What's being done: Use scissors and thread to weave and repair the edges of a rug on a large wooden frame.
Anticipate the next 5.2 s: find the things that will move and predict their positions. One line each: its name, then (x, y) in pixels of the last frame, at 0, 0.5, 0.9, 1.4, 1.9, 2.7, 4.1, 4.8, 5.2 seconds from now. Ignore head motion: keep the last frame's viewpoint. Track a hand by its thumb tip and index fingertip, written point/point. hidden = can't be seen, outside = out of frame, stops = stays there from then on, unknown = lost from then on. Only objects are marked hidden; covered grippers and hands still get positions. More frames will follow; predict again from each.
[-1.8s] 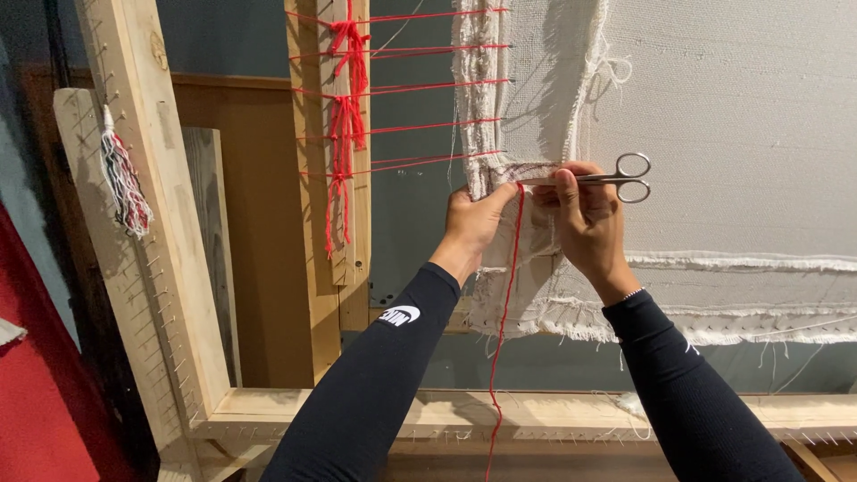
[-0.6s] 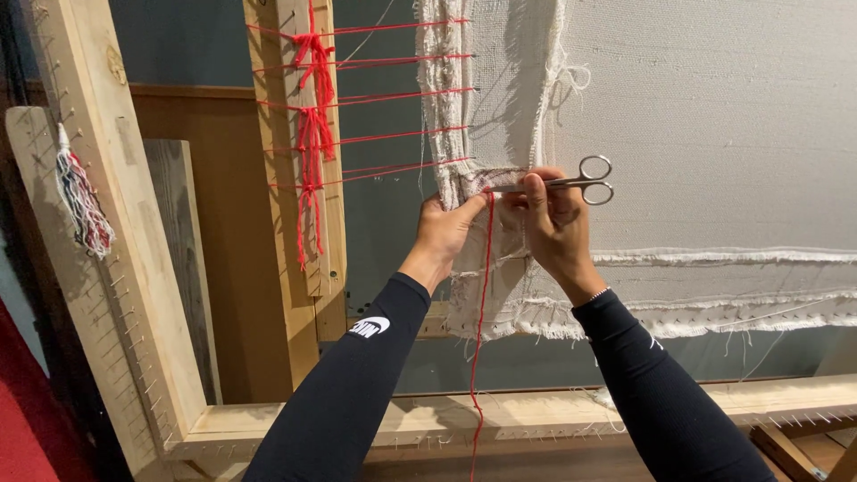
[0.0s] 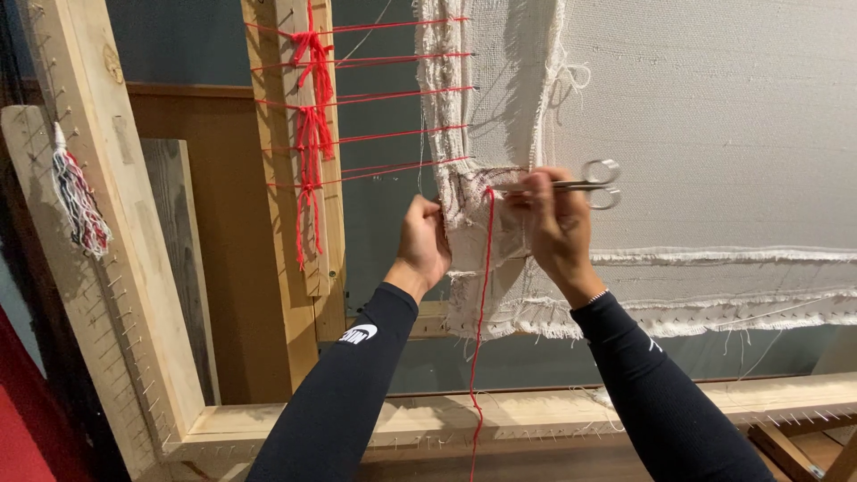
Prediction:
small steel scissors: (576, 185) (545, 173) (518, 192) (502, 226) (370, 250) (393, 184) (426, 293) (303, 240) (334, 227)
red yarn strand: (482, 305) (484, 306) (486, 308) (476, 314) (380, 224) (438, 190) (442, 248) (381, 213) (383, 217)
left hand: (440, 199)/(460, 206) (473, 197)/(487, 196) (472, 208)/(478, 200) (383, 230)/(400, 234) (306, 252)/(321, 261) (315, 205)/(332, 210) (286, 263)/(301, 269) (303, 255)/(319, 251) (295, 253)/(307, 260)
right hand: (524, 185)/(515, 182) (525, 181)/(515, 194) (492, 211)/(500, 204) (469, 229)/(486, 218) (365, 254)/(353, 236) (369, 200)/(361, 216) (421, 280)/(419, 278) (290, 248)/(298, 253) (311, 248)/(299, 245)

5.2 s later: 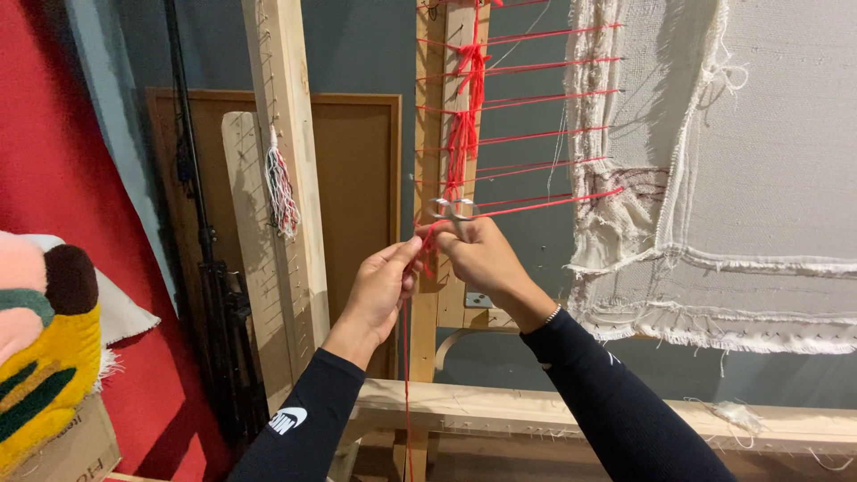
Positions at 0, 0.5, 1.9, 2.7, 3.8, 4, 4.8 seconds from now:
small steel scissors: (455, 220) (461, 238) (481, 233) (488, 240) (471, 269) (469, 287) (441, 271)
red yarn strand: (516, 210) (517, 217) (531, 208) (506, 206) (500, 210) stops
left hand: (415, 243)/(425, 250) (427, 241)/(426, 237) (430, 227)/(433, 227) (425, 225)/(426, 224) (416, 220)/(417, 214) stops
right hand: (434, 238)/(420, 236) (451, 249)/(454, 260) (478, 226)/(484, 225) (468, 258)/(477, 245) (482, 300)/(468, 306) (482, 292)/(465, 306) (440, 299)/(447, 318)

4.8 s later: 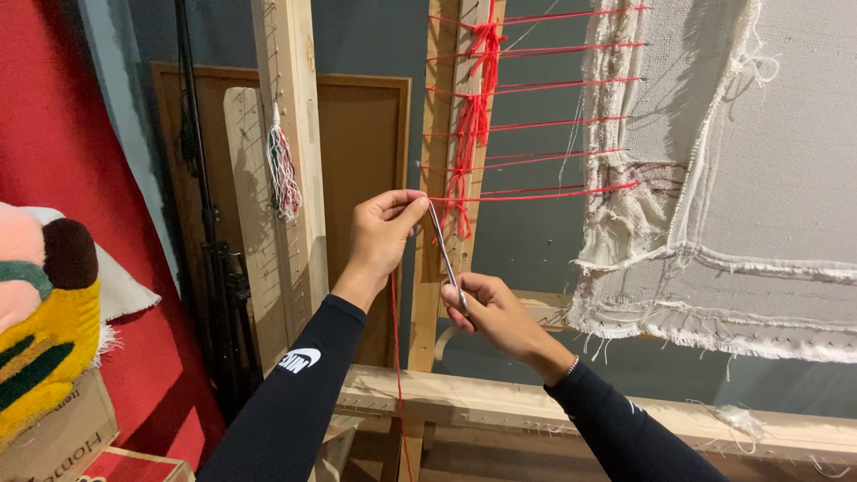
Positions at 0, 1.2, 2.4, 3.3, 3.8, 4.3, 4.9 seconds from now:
small steel scissors: (447, 261) (503, 308) (587, 397) (653, 399) (670, 356) (757, 297) (798, 225)
red yarn strand: (516, 198) (621, 216) stops
long red yarn strand: hidden (409, 392) (534, 409) (594, 427) hidden hidden (577, 351)
left hand: (425, 201)/(426, 197) (450, 253)/(456, 243) (525, 413)/(518, 395) (572, 445)/(569, 430) unknown
right hand: (445, 289)/(451, 309) (488, 296)/(473, 311) (566, 407)/(556, 407) (612, 408)/(621, 424) (665, 363)/(650, 335) (754, 286)/(740, 247) (752, 214)/(736, 205)

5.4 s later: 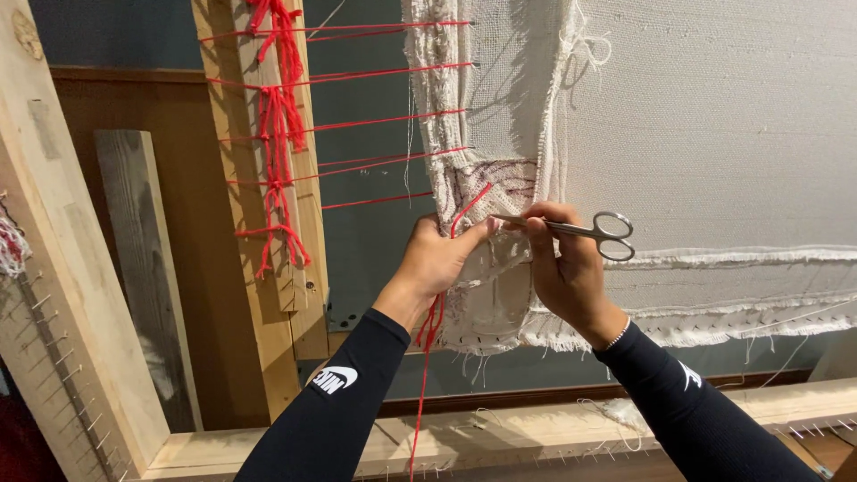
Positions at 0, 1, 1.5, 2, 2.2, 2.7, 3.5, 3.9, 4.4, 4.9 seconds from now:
small steel scissors: (573, 230) (558, 234) (562, 232) (544, 251) (565, 227) (581, 223) (588, 224) (576, 231) (545, 239) (526, 256)
left hand: (490, 222)/(480, 218) (484, 228)/(488, 225) (484, 228)/(486, 223) (481, 225)/(482, 223) (479, 222)/(483, 217) (481, 220)/(488, 220) (483, 217)/(491, 209) (479, 222)/(482, 215) (471, 229)/(473, 226) (465, 228)/(470, 225)
right hand: (531, 224)/(527, 214) (511, 223)/(512, 211) (517, 221)/(515, 210) (500, 232)/(499, 218) (513, 226)/(508, 214) (534, 219)/(525, 208) (539, 217)/(529, 205) (530, 226)/(521, 214) (505, 229)/(505, 217) (487, 234)/(487, 222)

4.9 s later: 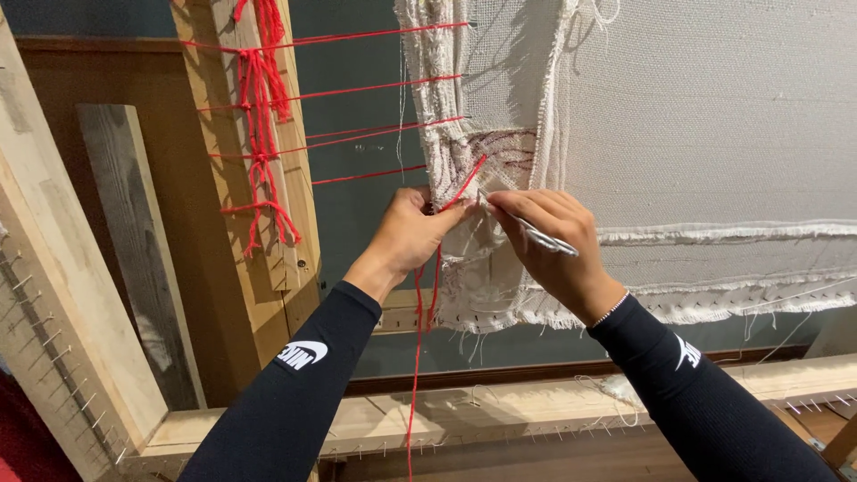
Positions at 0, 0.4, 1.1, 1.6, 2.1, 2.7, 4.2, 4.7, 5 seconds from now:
small steel scissors: (536, 233) (561, 192) (520, 243) (548, 206) (531, 233) (548, 215) (533, 201) (545, 202) (531, 218)
right hand: (494, 210)/(495, 198) (506, 195)/(500, 184) (495, 226)/(493, 203) (505, 208)/(502, 189) (493, 220)/(485, 198) (495, 212)/(495, 193) (484, 205)/(480, 186) (513, 191)/(505, 191) (500, 213)/(497, 194)

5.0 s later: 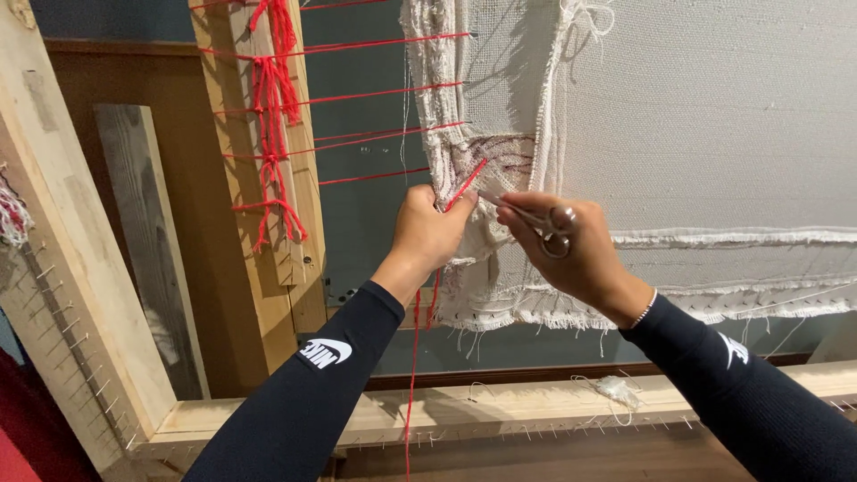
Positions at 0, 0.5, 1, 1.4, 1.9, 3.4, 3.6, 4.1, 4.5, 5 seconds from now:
small steel scissors: (538, 221) (533, 226) (537, 206) (550, 252) (574, 209) (518, 238) (519, 244) (552, 227) (539, 208) (530, 199)
long red yarn strand: (414, 361) (413, 361) (411, 362) (404, 365) (417, 370) (436, 358) (447, 351) (428, 347) (470, 329) (462, 324)
left hand: (474, 193)/(468, 201) (473, 190)/(467, 198) (473, 190)/(464, 199) (462, 199)/(449, 207) (451, 219)/(445, 190) (499, 202)/(503, 209) (497, 195)/(503, 205) (491, 224)/(479, 219) (451, 205)/(423, 195) (485, 196)/(488, 190)
right hand: (507, 216)/(504, 197) (506, 228)/(491, 202) (508, 201)/(502, 200) (517, 240)/(513, 225) (553, 198)/(521, 219) (471, 272)/(461, 262) (479, 267)/(474, 269) (513, 217)/(513, 199) (507, 204)/(507, 189) (503, 199)/(507, 184)

